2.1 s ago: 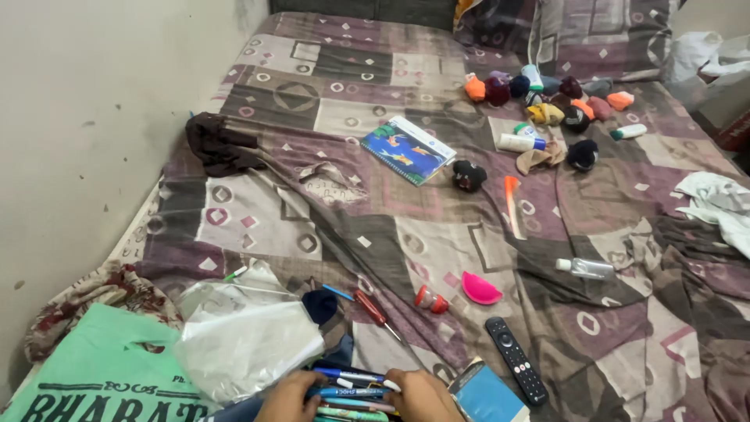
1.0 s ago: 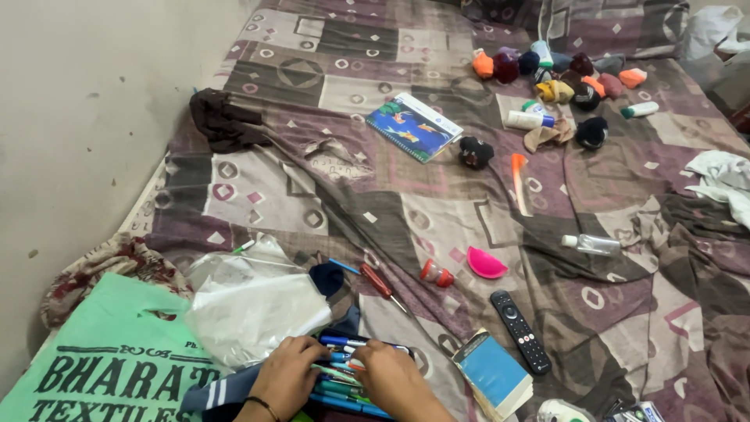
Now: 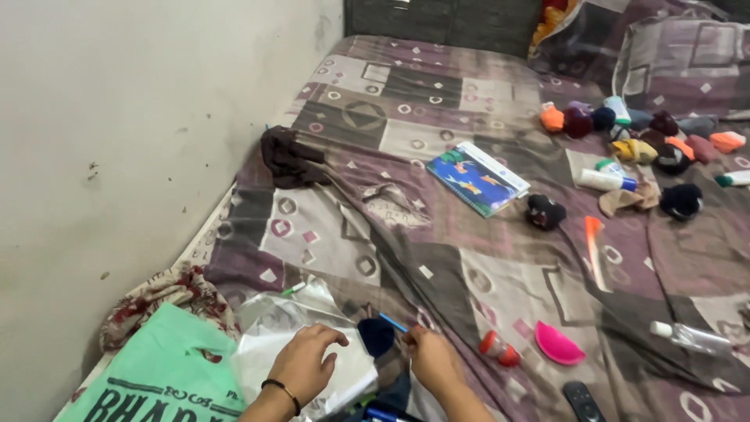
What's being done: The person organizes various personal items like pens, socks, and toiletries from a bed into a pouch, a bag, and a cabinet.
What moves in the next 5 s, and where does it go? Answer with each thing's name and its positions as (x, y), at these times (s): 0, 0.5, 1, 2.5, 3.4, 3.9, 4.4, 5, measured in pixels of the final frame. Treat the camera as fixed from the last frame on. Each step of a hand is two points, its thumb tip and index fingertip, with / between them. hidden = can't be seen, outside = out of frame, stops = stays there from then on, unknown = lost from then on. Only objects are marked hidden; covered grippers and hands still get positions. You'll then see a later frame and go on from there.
black tray of pens: (382, 414) (382, 414) (382, 414) (382, 414) (382, 414) (382, 414) outside outside
light blue pen: (394, 324) (391, 327) hidden (422, 300) (397, 413) (393, 402) hidden hidden
white pen with green cap: (293, 288) (293, 288) (305, 264) (324, 245) hidden hidden hidden hidden
left hand: (333, 358)/(343, 341) (313, 327)/(322, 313) (298, 311)/(304, 302) (317, 276)/(319, 267) (345, 418)/(343, 391) outside/(342, 405) outside/(338, 404) (344, 417)/(347, 397)
right hand: (412, 346)/(407, 341) (406, 335)/(402, 332) (376, 321)/(390, 325) (415, 303)/(414, 315) outside/(410, 421) (408, 414)/(413, 406) outside (397, 405)/(400, 389)

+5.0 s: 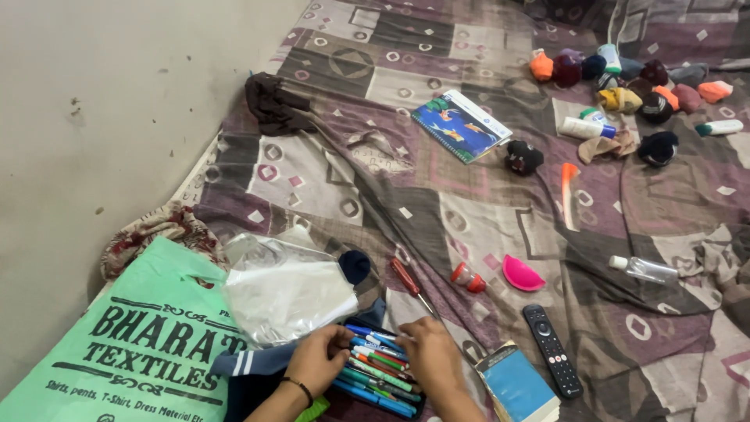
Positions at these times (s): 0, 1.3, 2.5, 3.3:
black tray of pens: (379, 370) (378, 339) outside hidden
left hand: (346, 355)/(349, 338) (333, 310)/(335, 299) outside unknown
right hand: (395, 343)/(398, 331) (444, 370)/(442, 365) outside unknown

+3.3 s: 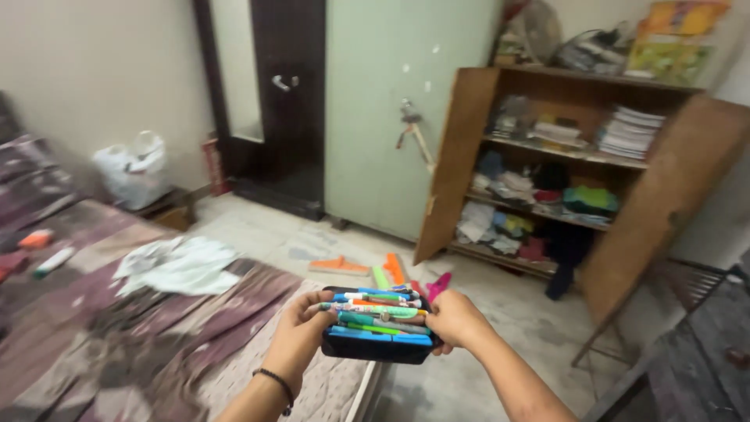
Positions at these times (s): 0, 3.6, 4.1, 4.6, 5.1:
black tray of pens: (377, 325) hidden hidden (471, 169) (459, 166)

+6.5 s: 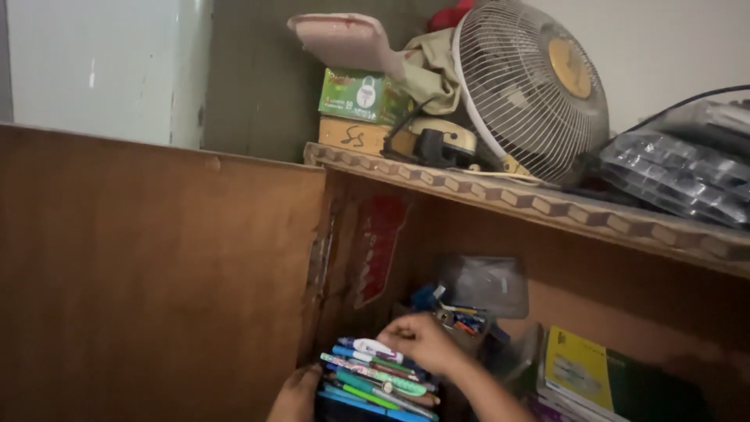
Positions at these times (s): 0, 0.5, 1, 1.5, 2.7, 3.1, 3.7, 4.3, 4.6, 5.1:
black tray of pens: (377, 383) (383, 386) (387, 387) (394, 381) (430, 363) (456, 366) (435, 362) (420, 348) (417, 349) (440, 360)
small white correction pen: (376, 349) (382, 358) (388, 365) (391, 345) (414, 327) (444, 326) (420, 321) (409, 308) (413, 301) hidden
red pencil: hidden hidden hidden (408, 314) (422, 364) (444, 367) hidden hidden hidden hidden
left hand: (314, 368)/(317, 366) (320, 372)/(320, 369) (326, 386)/(328, 381) (333, 365)/(333, 362) (379, 334)/(383, 337) (402, 314)/(404, 338) (380, 328)/(379, 335) (373, 320)/(372, 342) (375, 318)/(373, 322) (333, 296)/(347, 302)
right hand: (383, 343)/(381, 339) (427, 342)/(420, 340) (425, 353)/(423, 353) (430, 330)/(427, 323) (486, 366)/(479, 364) (516, 381)/(508, 377) (489, 378)/(482, 377) (456, 368)/(459, 361) (458, 356)/(450, 349) (382, 326)/(378, 317)

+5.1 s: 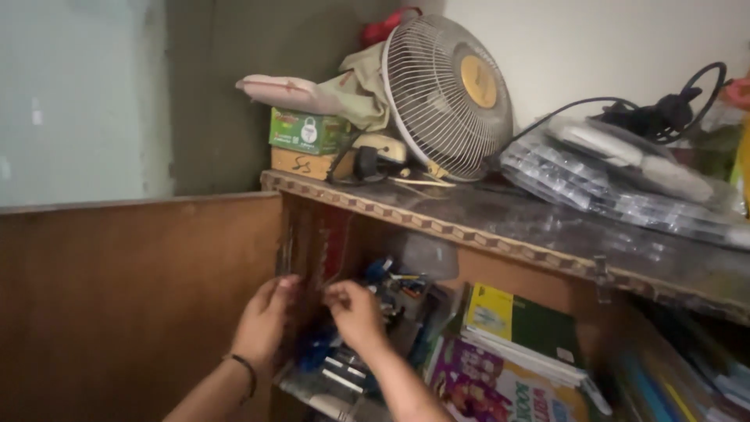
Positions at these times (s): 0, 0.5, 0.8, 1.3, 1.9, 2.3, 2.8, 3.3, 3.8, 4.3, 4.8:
left hand: (286, 281)/(300, 283) outside/(57, 369) unknown
right hand: (331, 299)/(328, 292) (191, 380)/(184, 372) outside unknown

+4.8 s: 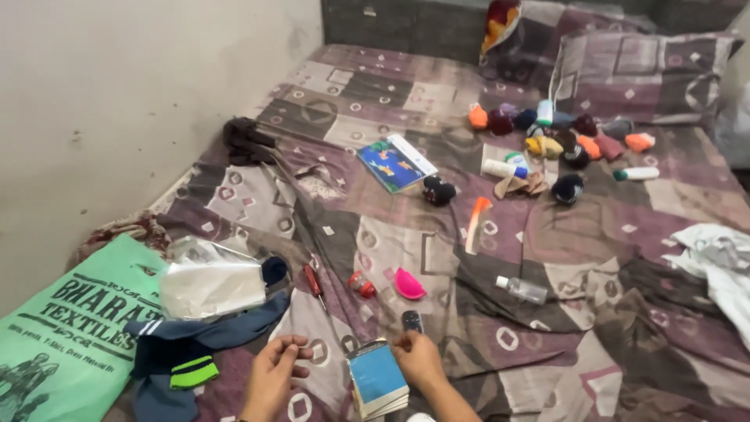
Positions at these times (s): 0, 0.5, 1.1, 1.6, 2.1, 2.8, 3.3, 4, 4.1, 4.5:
small blue book: (377, 376) (374, 389) (403, 359) (394, 357) (366, 356) (396, 369) (397, 367) (403, 362) (401, 362) (410, 364)
tape dispenser with green core: (420, 417) (420, 417) (420, 417) outside (427, 383) (397, 372) (396, 371) (401, 366) (399, 365) (409, 360)
small blue and white box: outside outside outside outside outside outside (474, 419) outside outside (490, 388)
left hand: (295, 347)/(304, 342) (297, 377)/(305, 372) (367, 351)/(370, 352) (372, 347)/(369, 347) (346, 352)/(342, 340) (373, 361)/(382, 351) (373, 359)/(380, 351) (377, 351)/(386, 344) (375, 352)/(383, 343) (382, 348)/(390, 342)
right hand: (398, 350)/(399, 343) (372, 391)/(399, 378) (407, 368)/(405, 349) (421, 398)/(430, 387) (410, 396)/(442, 383) (431, 347)/(436, 351) outside/(486, 417) outside outside (483, 370)/(477, 374)

